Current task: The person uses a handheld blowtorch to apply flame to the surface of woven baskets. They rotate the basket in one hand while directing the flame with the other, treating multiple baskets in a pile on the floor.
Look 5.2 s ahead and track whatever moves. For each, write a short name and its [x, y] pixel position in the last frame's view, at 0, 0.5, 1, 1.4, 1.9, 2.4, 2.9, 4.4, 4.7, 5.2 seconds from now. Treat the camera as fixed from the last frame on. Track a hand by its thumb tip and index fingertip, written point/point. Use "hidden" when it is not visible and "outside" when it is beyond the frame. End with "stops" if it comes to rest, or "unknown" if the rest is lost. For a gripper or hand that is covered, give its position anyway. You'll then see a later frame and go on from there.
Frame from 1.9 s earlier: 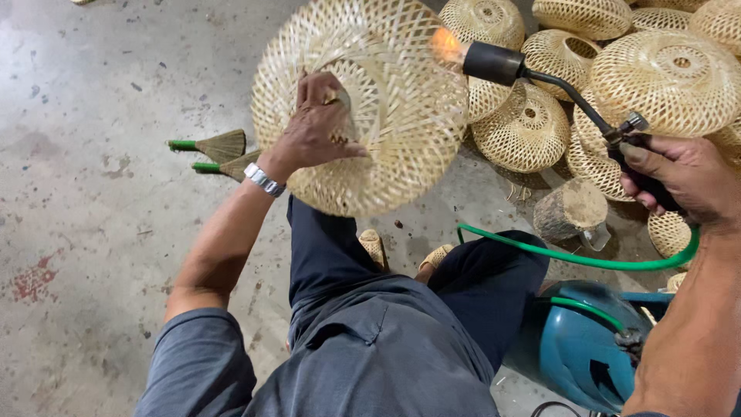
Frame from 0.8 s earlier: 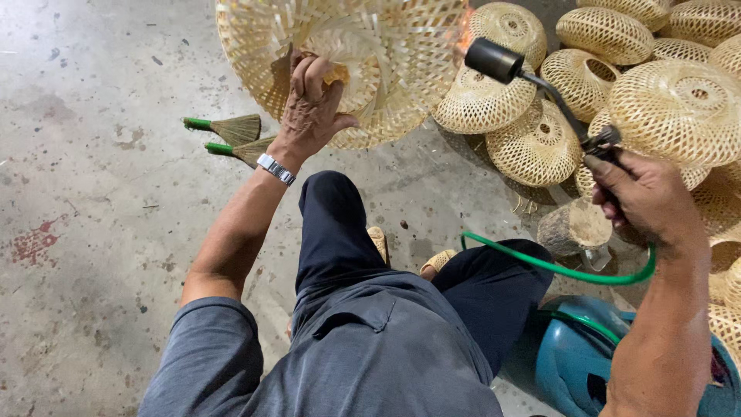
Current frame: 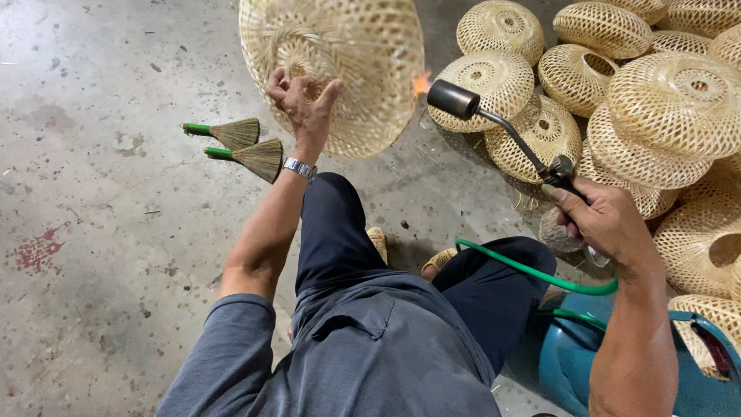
round woven bamboo basket: [332, 60] [331, 54] [338, 49] [324, 44] [323, 70] [394, 107] [407, 82] [372, 73] [371, 86] [346, 81]
blowtorch with green hose: [523, 146] [506, 156] [512, 157] [526, 164] [558, 168] [608, 144] [587, 146] [529, 171] [555, 128] [552, 160]
left hand: [340, 84]/[318, 81] [314, 67]/[321, 79] [289, 72]/[319, 76] [269, 75]/[329, 79] [271, 65]/[323, 53] [327, 69]/[362, 72] [361, 66]/[369, 73] [312, 64]/[324, 45] [314, 80]/[342, 71] [307, 78]/[341, 65]
right hand: [554, 193]/[549, 197] [539, 202]/[535, 205] [541, 206]/[539, 220] [550, 205]/[545, 220] [592, 204]/[575, 220] [645, 184]/[626, 195] [631, 184]/[619, 197] [571, 216]/[562, 226] [588, 171]/[577, 177] [575, 189]/[569, 204]

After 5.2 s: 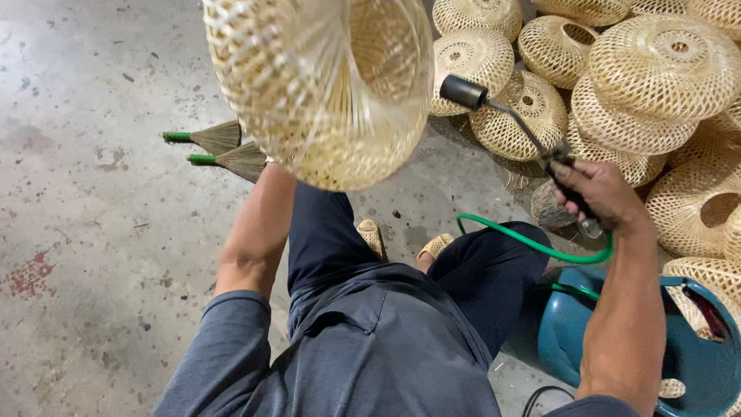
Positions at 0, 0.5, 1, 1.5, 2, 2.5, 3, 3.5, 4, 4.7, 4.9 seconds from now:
round woven bamboo basket: [318, 75] [324, 65] [365, 78] [303, 57] [225, 202] [211, 318] [202, 346] [212, 347] stops
blowtorch with green hose: [533, 139] [496, 162] [548, 75] [546, 87] [599, 145] hidden hidden hidden [687, 112] [610, 70] [605, 74]
left hand: [278, 75]/[312, 58] [266, 76]/[275, 53] [287, 104]/[321, 68] [308, 71]/[278, 71] [256, 202]/[207, 205] [225, 302]/[188, 334] [250, 325]/[209, 339] [315, 321]/[306, 324] [295, 255]/[291, 258] [444, 105]/[436, 84] [459, 96]/[451, 69]
right hand: [557, 167]/[553, 183] [535, 196]/[534, 216] [573, 105]/[565, 120] [582, 145]/[580, 160] [520, 115]/[521, 130] [307, 272]/[322, 274] [261, 356]/[278, 350] [543, 125]/[548, 143] [657, 125]/[656, 136] [575, 117]/[576, 118] [569, 123]/[572, 121]

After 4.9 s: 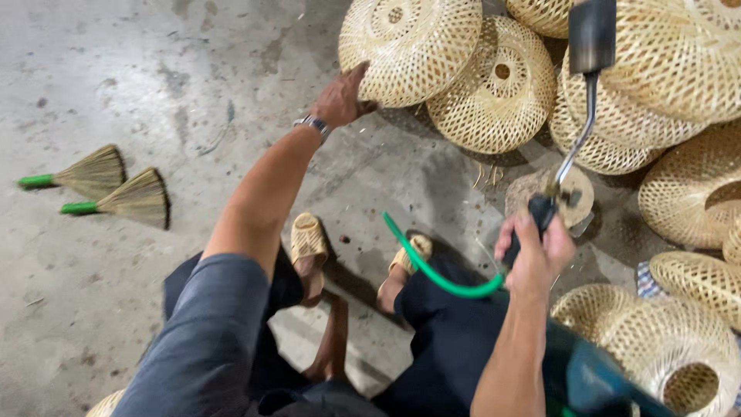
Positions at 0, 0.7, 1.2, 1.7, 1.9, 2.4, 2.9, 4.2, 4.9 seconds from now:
round woven bamboo basket: [410, 46] [386, 59] [355, 120] [333, 163] stops
blowtorch with green hose: [581, 137] [568, 163] [533, 159] [425, 195] [405, 192] [404, 192] [381, 196] [423, 151] [407, 119]
left hand: [379, 105]/[363, 62] [389, 79]/[384, 25] [375, 169]/[365, 114] [363, 249]/[370, 214] [331, 187]/[304, 159] [299, 119]/[296, 132] [298, 117]/[297, 122] [273, 112]/[271, 124] [268, 112]/[266, 111]
right hand: [523, 215]/[528, 203] [517, 225]/[521, 210] [504, 220]/[501, 218] [436, 228]/[438, 237] [410, 227]/[418, 235] [405, 222]/[413, 231] [394, 222]/[406, 232] [434, 177]/[444, 187] [417, 143]/[432, 148]

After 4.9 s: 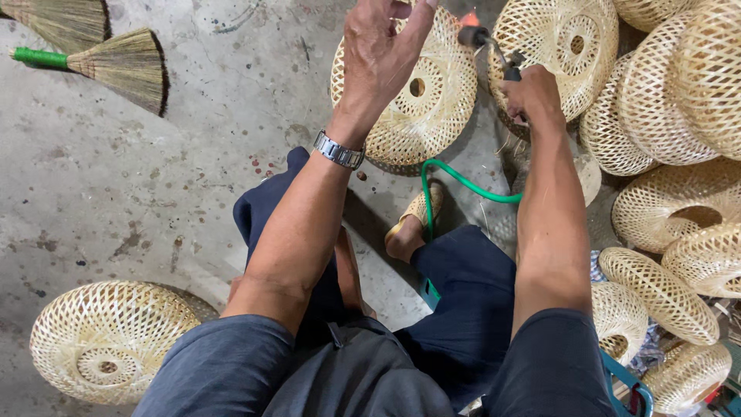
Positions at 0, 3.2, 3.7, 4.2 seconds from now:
round woven bamboo basket: [404, 86] [404, 86] [404, 86] [431, 88]
blowtorch with green hose: [498, 53] [417, 165] [427, 175] [435, 175]
right hand: [497, 86]/[510, 97] [412, 207]/[415, 210] [417, 210]/[420, 219] [420, 202]/[417, 211]

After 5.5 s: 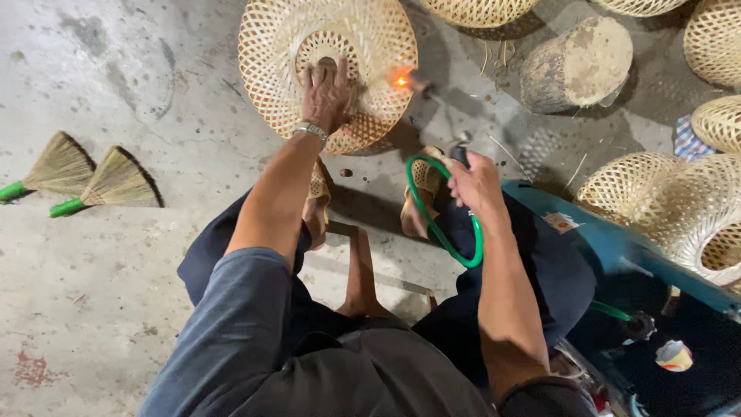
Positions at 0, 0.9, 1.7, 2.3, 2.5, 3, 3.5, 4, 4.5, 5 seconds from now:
round woven bamboo basket: [328, 64] [192, 15] [43, 84] [16, 43] [39, 58] outside [53, 73] [4, 126] [2, 116] [37, 128]
blowtorch with green hose: [447, 118] [469, 171] [442, 212] [435, 215] [448, 200] [426, 210] [419, 235] [461, 214] [536, 178] [618, 179]
left hand: [351, 119]/[339, 57] [179, 57]/[139, 55] [2, 118]/[6, 128] outside outside outside outside [102, 118]/outside [208, 155]/outside [190, 230]/outside
right hand: [448, 163]/[450, 173] [478, 258]/[479, 247] [458, 289]/[458, 275] [467, 287]/[464, 270] [469, 279]/[466, 266] [461, 285]/[458, 272] [465, 315]/[462, 295] [490, 304]/[485, 275] [550, 279]/[540, 250] [639, 285]/[623, 271]

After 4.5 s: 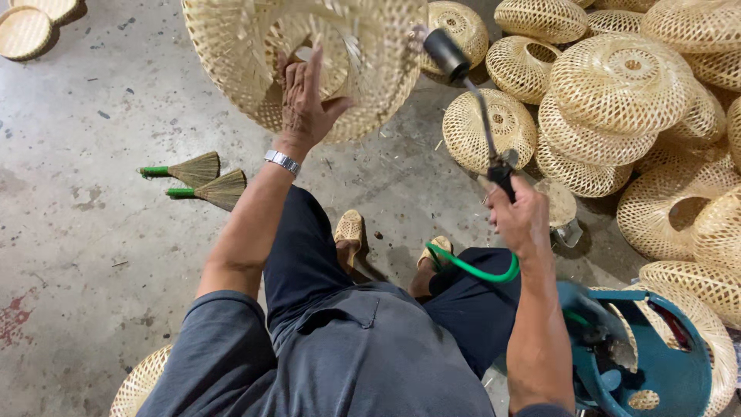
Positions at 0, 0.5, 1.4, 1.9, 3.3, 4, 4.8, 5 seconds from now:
round woven bamboo basket: [306, 52] [334, 50] [351, 98] hidden [303, 78] [295, 56] [290, 48] [298, 45]
blowtorch with green hose: [486, 127] [515, 138] [592, 119] [573, 129] [487, 169] [478, 161] [478, 156] [471, 162]
left hand: [353, 102]/[315, 47] [344, 108]/[322, 29] [289, 83]/[320, 67] unknown
right hand: [489, 188]/[486, 184] [527, 197]/[524, 207] [614, 172]/[608, 188] [601, 180]/[600, 198] [527, 216]/[527, 225] [503, 212]/[500, 214] [496, 208]/[495, 218] [493, 213]/[491, 221]

